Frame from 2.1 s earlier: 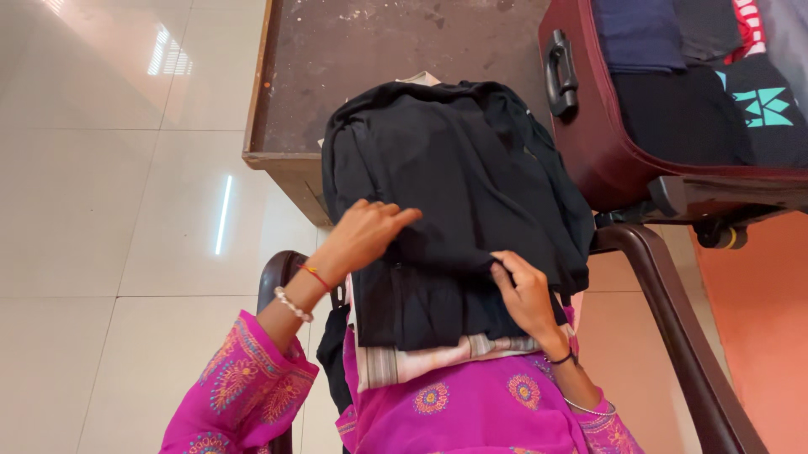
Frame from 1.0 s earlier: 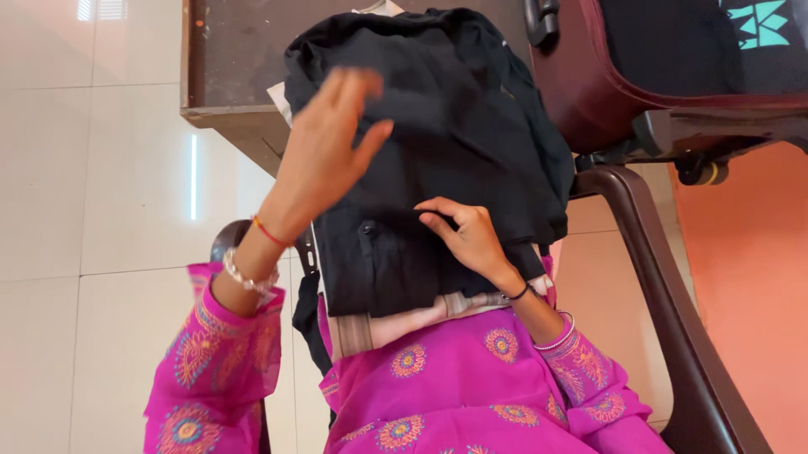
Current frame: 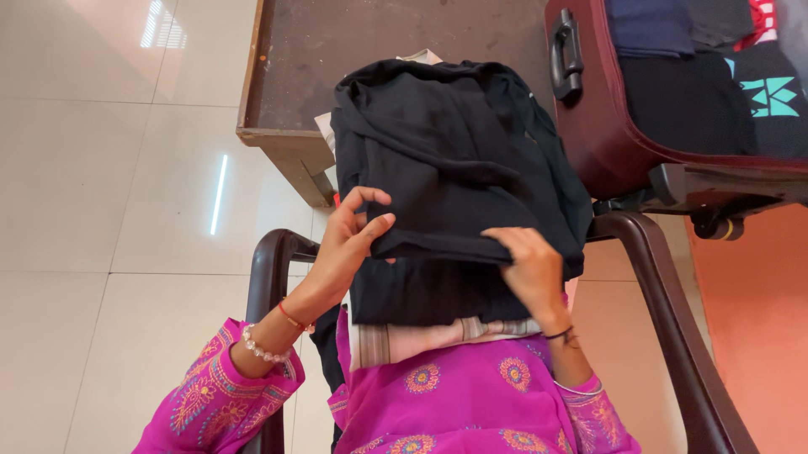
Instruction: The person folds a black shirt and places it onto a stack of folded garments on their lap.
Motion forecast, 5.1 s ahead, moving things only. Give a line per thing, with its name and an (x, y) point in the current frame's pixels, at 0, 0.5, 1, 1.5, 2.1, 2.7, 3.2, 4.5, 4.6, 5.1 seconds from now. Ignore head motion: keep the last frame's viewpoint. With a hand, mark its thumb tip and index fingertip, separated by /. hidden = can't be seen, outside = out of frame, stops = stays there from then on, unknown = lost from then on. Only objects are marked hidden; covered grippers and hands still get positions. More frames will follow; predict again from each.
black long-sleeved shirt: (457, 164) (459, 164) (469, 190) (455, 196) (442, 193) (444, 191) (446, 194) (437, 194) (441, 191) (437, 199)
left hand: (390, 217)/(387, 203) (371, 219)/(382, 216) (346, 285)/(355, 280) (450, 297)/(448, 283) (458, 244)/(463, 225) (441, 240)/(444, 200) (389, 163)/(392, 164) (328, 131)/(315, 100) (279, 116)/(252, 71) (274, 124)/(258, 82)
right hand: (503, 260)/(488, 231) (585, 252)/(571, 227) (632, 282)/(613, 259) (579, 219)/(579, 201) (610, 122)/(616, 114) (504, 261)/(507, 238) (561, 271)/(580, 260) (494, 323)/(479, 293) (494, 325)/(479, 298) (497, 322)/(485, 304)

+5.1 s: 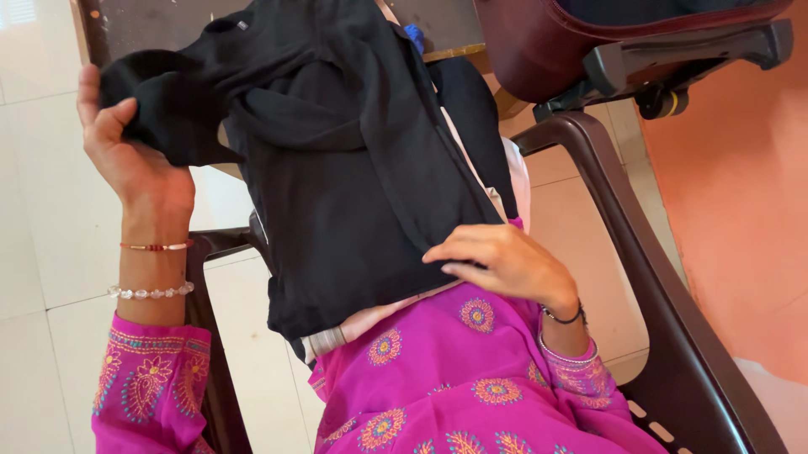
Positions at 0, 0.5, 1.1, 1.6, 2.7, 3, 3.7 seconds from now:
left hand: (124, 107)/(83, 56) (78, 59)/outside (333, 113)/(330, 98) (362, 164)/(359, 125) (323, 139)/(332, 116) (210, 97)/(228, 82) (284, 119)/(297, 100)
right hand: (449, 272)/(432, 256) (450, 301)/(421, 249) (471, 193)/(452, 190) (467, 204)/(469, 178) (480, 223)/(473, 207) (482, 246)/(477, 219) (413, 177)/(394, 145)

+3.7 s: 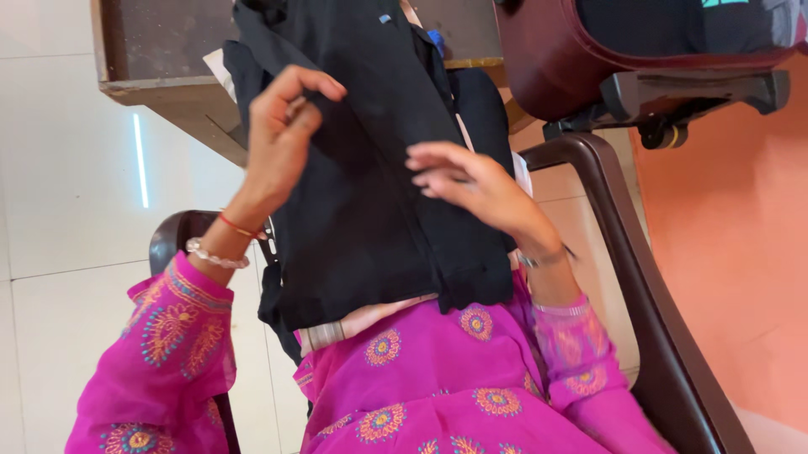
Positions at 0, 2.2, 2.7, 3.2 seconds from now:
black long-sleeved shirt: (372, 151) (400, 144) (393, 155) (393, 154)
left hand: (313, 113)/(329, 96) (416, 301)/(417, 250) (348, 197)/(335, 170) (367, 224)/(368, 188)

